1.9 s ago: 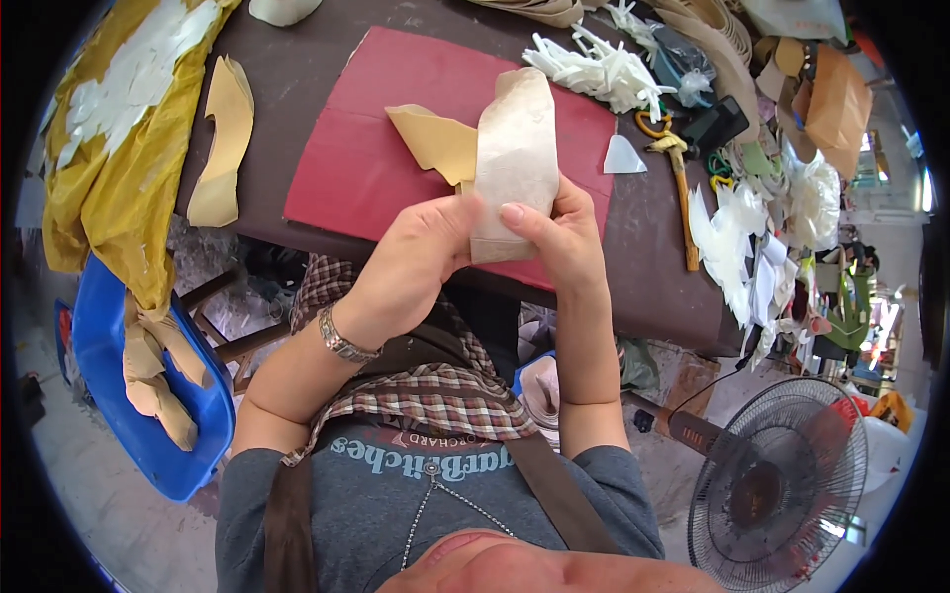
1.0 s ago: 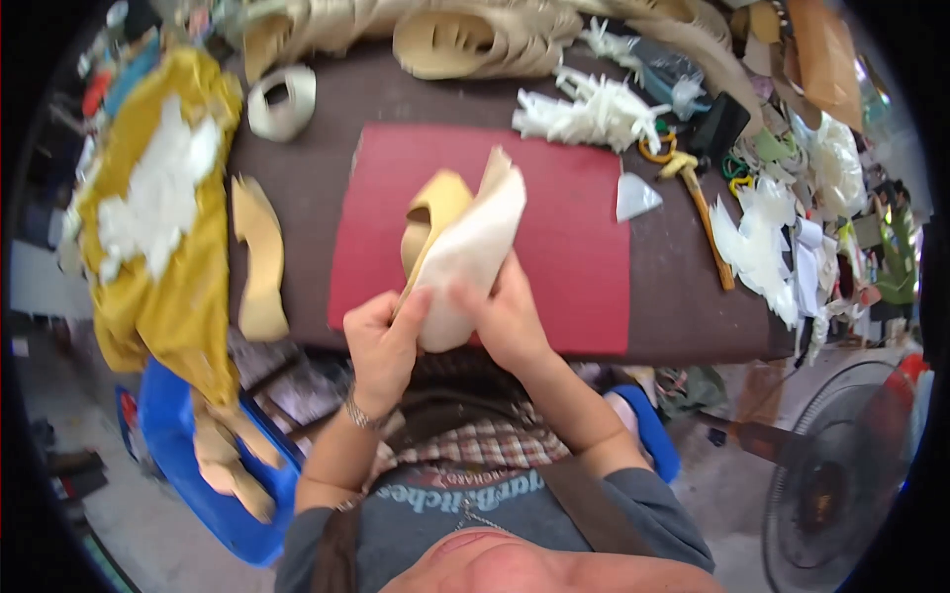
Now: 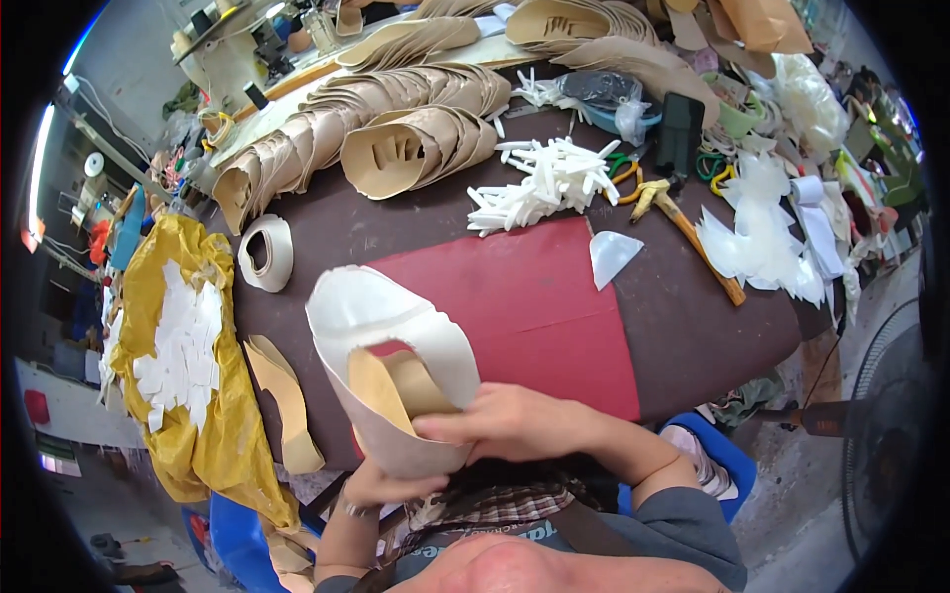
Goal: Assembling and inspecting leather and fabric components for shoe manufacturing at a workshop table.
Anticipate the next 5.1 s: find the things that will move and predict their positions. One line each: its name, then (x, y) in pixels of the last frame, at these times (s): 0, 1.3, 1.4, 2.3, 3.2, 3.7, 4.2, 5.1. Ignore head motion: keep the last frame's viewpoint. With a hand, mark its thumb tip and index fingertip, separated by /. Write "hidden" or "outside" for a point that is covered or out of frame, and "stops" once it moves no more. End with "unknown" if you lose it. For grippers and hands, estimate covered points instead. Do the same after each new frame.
cream leather shoe upper: (389, 356) (409, 363) (425, 360) (444, 363) (523, 454) (490, 364) (507, 370) (500, 416)
tan shoe lining: (393, 388) (433, 404) (410, 379) (462, 401) (523, 397) (502, 392) (469, 386) (489, 390)
left hand: (439, 480)/(443, 445) (480, 451)/(493, 404) (488, 445)/(504, 396) (473, 478)/(478, 448) (493, 403)/(499, 396) (472, 372)/(479, 376) (437, 355)/(438, 355) (448, 375)/(438, 364)
right hand: (467, 459)/(423, 418) (442, 380)/(429, 361) (424, 375)/(413, 358) (490, 422)/(483, 393) (540, 372)/(538, 361) (547, 458)/(544, 443) (513, 505)/(487, 451) (490, 348)/(509, 352)

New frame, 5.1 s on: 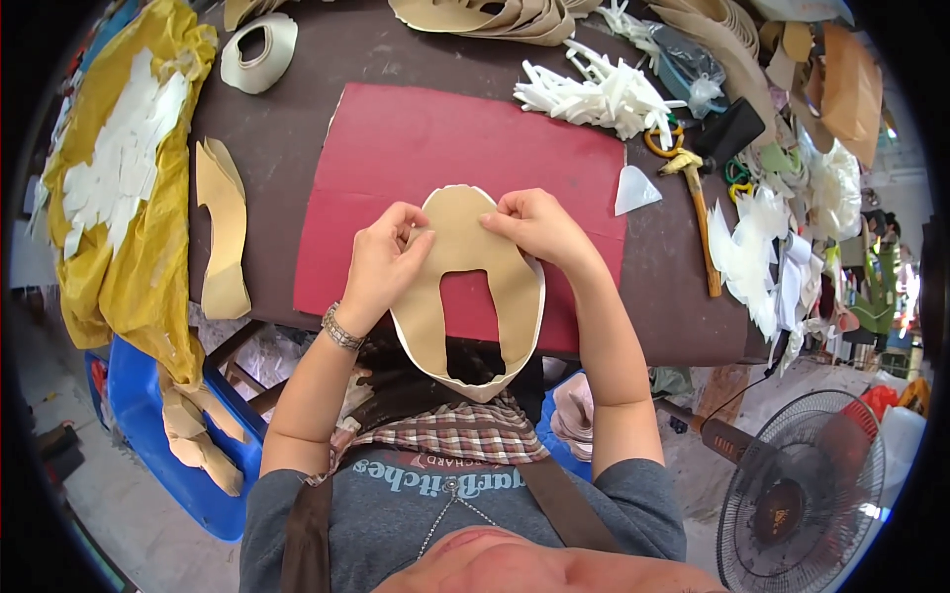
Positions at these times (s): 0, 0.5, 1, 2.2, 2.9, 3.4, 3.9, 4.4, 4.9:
cream leather shoe upper: (468, 296) (459, 293) (457, 266) (495, 235) (507, 248) (481, 282) (535, 190) (529, 199) (579, 204)
tan shoe lining: (465, 264) (458, 257) (457, 275) (495, 257) (470, 219) (453, 209) (520, 177) (506, 183) (589, 181)
left hand: (426, 233)/(419, 217) (416, 254)/(426, 236) (430, 188)/(419, 192) (478, 126)/(490, 78) (505, 237)/(496, 231) (487, 264)/(482, 251) (519, 256)/(515, 234) (528, 241)/(526, 232) (542, 281)/(552, 246)
right hand: (484, 219)/(499, 232) (496, 268)/(510, 245) (496, 261)/(475, 246) (477, 350)/(474, 312) (525, 277)/(547, 245) (531, 225)/(527, 203) (560, 249)/(577, 230) (534, 258)/(562, 230) (594, 224)/(597, 217)

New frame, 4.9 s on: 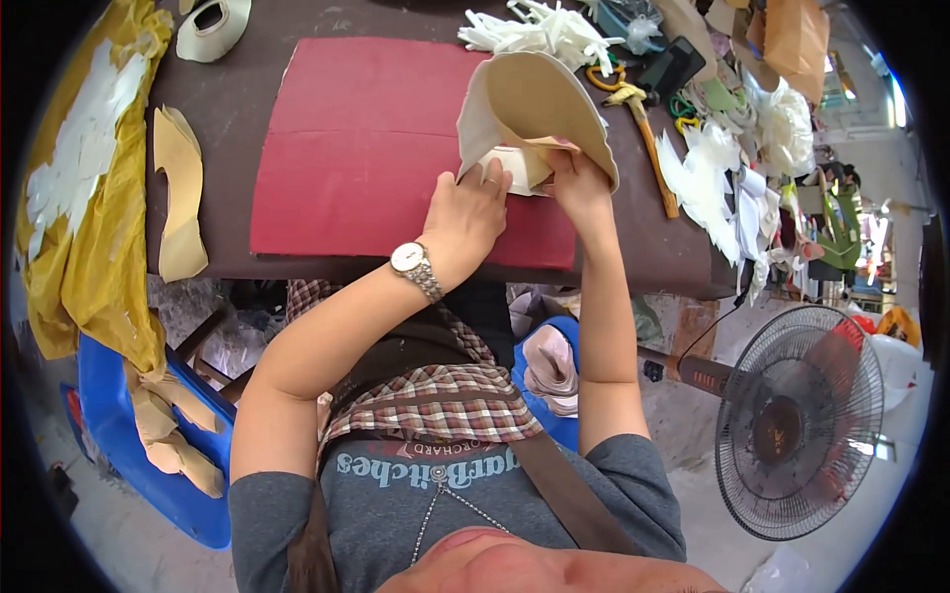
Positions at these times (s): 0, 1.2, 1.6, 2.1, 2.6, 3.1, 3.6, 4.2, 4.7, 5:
cream leather shoe upper: (527, 133) (507, 154) (489, 130) (481, 141) (467, 124) (457, 111) (439, 105) (367, 106) outside outside
tan shoe lining: (534, 111) (465, 113) (477, 112) (418, 121) (430, 148) (391, 120) (411, 96) (381, 167) outside outside
cream leather shoe upper: (214, 27) (214, 27) (214, 27) (214, 27) (214, 27) (214, 27) (214, 27) (214, 27) (233, 19) (247, 21)
white toe stiffener: (580, 117) (580, 117) (580, 117) (580, 117) (580, 117) (580, 117) (580, 117) (580, 117) (580, 117) (533, 121)
left hand: (498, 210)/(504, 175) (491, 170)/(484, 159) (480, 160)/(462, 164) (443, 173)/(417, 183) (390, 161)/(420, 131) (361, 181)/(385, 143) (360, 160)/(377, 107) (266, 79)/(264, 99) (225, 72)/(226, 38) (237, 81)/(243, 65)
right hand: (544, 151)/(546, 145) (533, 207)/(518, 158) (512, 208)/(501, 157) (485, 194)/(477, 149) (475, 206)/(475, 156) (400, 238)/(427, 154) (375, 186)/(389, 131) (439, 124)/(429, 123) outside (529, 84)/(532, 79)

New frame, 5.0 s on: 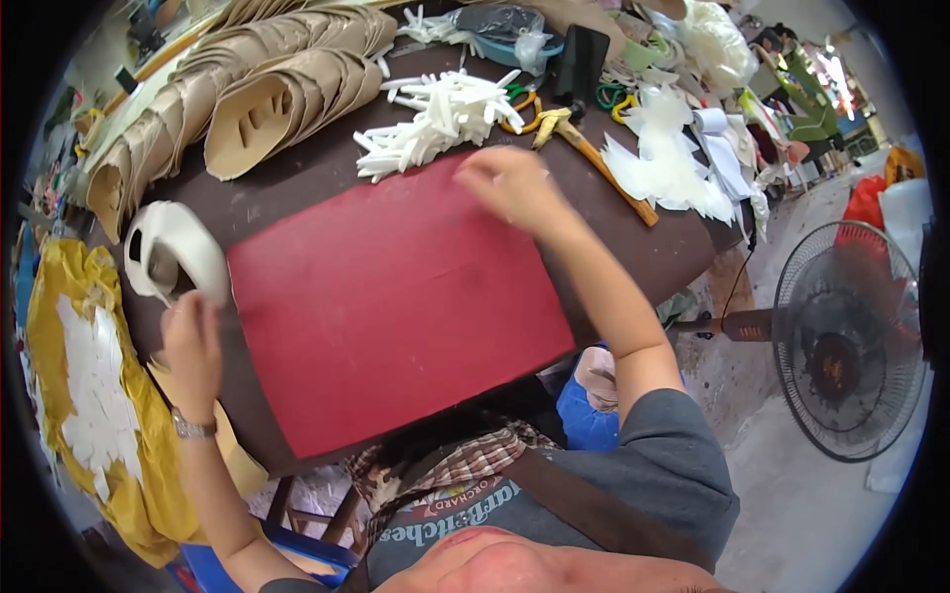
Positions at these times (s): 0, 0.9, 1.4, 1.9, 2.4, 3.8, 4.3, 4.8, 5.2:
cream leather shoe upper: (175, 255) (419, 364) (423, 358) (403, 376) (406, 381) (394, 305) (373, 328) (375, 353) (375, 353)
white toe stiffener: (482, 216) (378, 298) (389, 292) (379, 312) (384, 316) (371, 242) (347, 262) (332, 257) (332, 257)
white notched heel stiffener: hidden hidden hidden hidden hidden hidden (81, 379) (360, 325) (557, 205)
white notched heel stiffener: hidden hidden hidden hidden hidden hidden (83, 372) (362, 319) (353, 228)
white notched heel stiffener: hidden hidden hidden hidden hidden hidden (76, 390) (356, 333) (367, 245)
left hand: (202, 313)/(197, 295) (361, 311)/(360, 308) (371, 316)/(365, 315) (356, 377)/(344, 344) (367, 370)/(349, 332) (96, 380)/(94, 383) (63, 417)/(62, 404) (330, 317)/(344, 304) (313, 264)/(320, 247)
right hand: (459, 181)/(459, 171) (384, 282)/(390, 277) (395, 279)/(418, 287) (413, 288)/(431, 305) (453, 356)/(446, 348) (422, 268)/(422, 260) (398, 267)/(394, 261) (365, 320)/(357, 288) (599, 199)/(594, 189)

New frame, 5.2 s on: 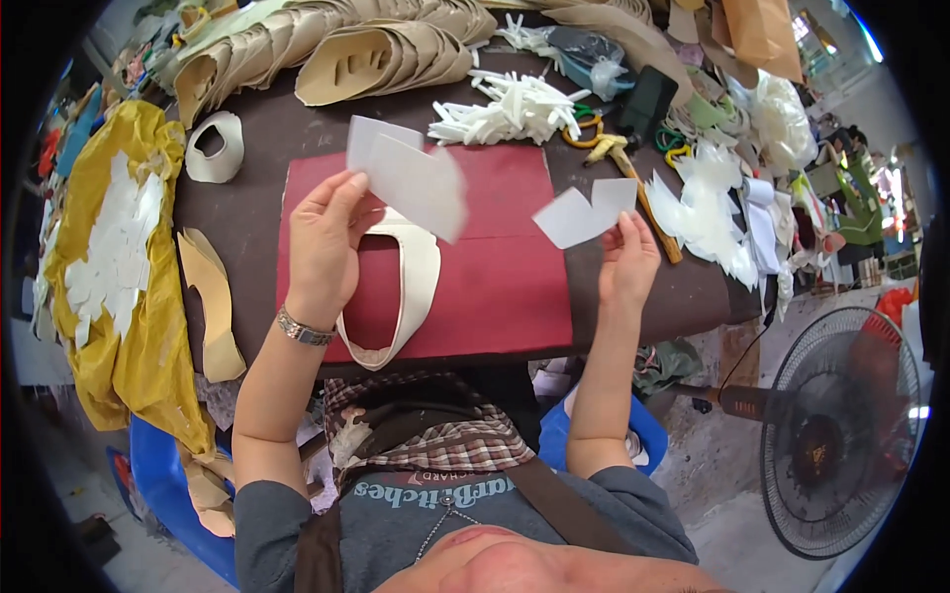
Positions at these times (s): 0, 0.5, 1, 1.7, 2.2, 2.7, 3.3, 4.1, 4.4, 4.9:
cream leather shoe upper: (393, 289) (393, 289) (393, 289) (393, 289) (393, 289) (382, 203) (397, 219) (391, 262) (387, 254) (381, 288)
white toe stiffener: (377, 200) (377, 200) (377, 200) (377, 200) (377, 200) hidden hidden (367, 226) (360, 221) (370, 254)
white notched heel stiffener: (586, 213) (587, 237) stops
white notched heel stiffener: (404, 175) (450, 205) (624, 260) (526, 209) stops
white notched heel stiffener: (413, 184) (458, 206) (539, 198) (533, 275) (496, 330) (434, 269) (436, 294) (412, 301) (400, 274) (401, 330)
white foam strip: hidden hidden hidden hidden hidden hidden hidden hidden (512, 127) (417, 299)
left hand: (363, 184)/(373, 174) (441, 230)/(453, 224) (493, 165)/(506, 173) (496, 295)/(497, 273) (382, 354)/(384, 329) (406, 292)/(412, 240) (410, 286)/(418, 252) (372, 304)/(381, 284) (369, 276)/(370, 254) (407, 297)/(414, 282)
right hand: (625, 217)/(623, 209) (464, 257)/(476, 233) (665, 259)/(662, 254) (596, 260)/(588, 250) (494, 333)/(482, 320) (437, 265)/(427, 244) (430, 277)/(466, 211) (495, 140)/(509, 139) (496, 133)/(498, 130) (427, 299)/(405, 278)

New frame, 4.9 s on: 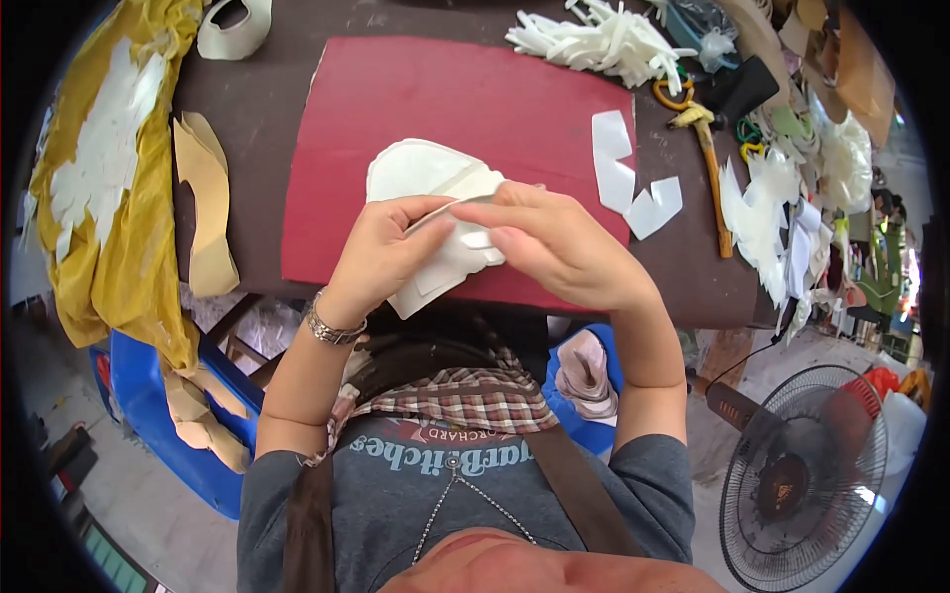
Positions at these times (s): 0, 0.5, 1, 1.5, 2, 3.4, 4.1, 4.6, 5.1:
cream leather shoe upper: (430, 215) (434, 238) (453, 233) (453, 233) (500, 225) (466, 169) (523, 153) (556, 233) (496, 227)
white toe stiffener: (416, 165) (419, 186) (416, 188) (424, 190) (445, 165) (406, 97) (481, 91) hidden hidden
white notched heel stiffener: (441, 267) (449, 297) (458, 290) (469, 289) (503, 283) hidden hidden hidden hidden
white foam strip: (475, 237) (454, 253) (478, 248) (482, 238) (529, 221) hidden hidden hidden hidden
tan shoe lining: (208, 202) (208, 202) (208, 202) (208, 202) (208, 202) (272, 135) (393, 226) (408, 224) (386, 215)
tan shoe lining: hidden hidden hidden hidden hidden (197, 207) (203, 234) stops
left hand: (453, 225)/(461, 206) (466, 263)/(470, 235) (461, 251)/(465, 230) (465, 254)/(467, 232) (389, 216)/(378, 174) (143, 240)/(149, 227) (374, 316)/(391, 287) (396, 253)/(431, 223) (419, 241)/(480, 234)
right hand: (488, 241)/(465, 208) (473, 246)/(468, 232) (498, 262)/(499, 244) (500, 234)/(512, 217) (523, 243)/(500, 188) (333, 115)/(317, 120) (550, 240)/(553, 210) (543, 301)/(531, 234) (493, 267)/(483, 199)

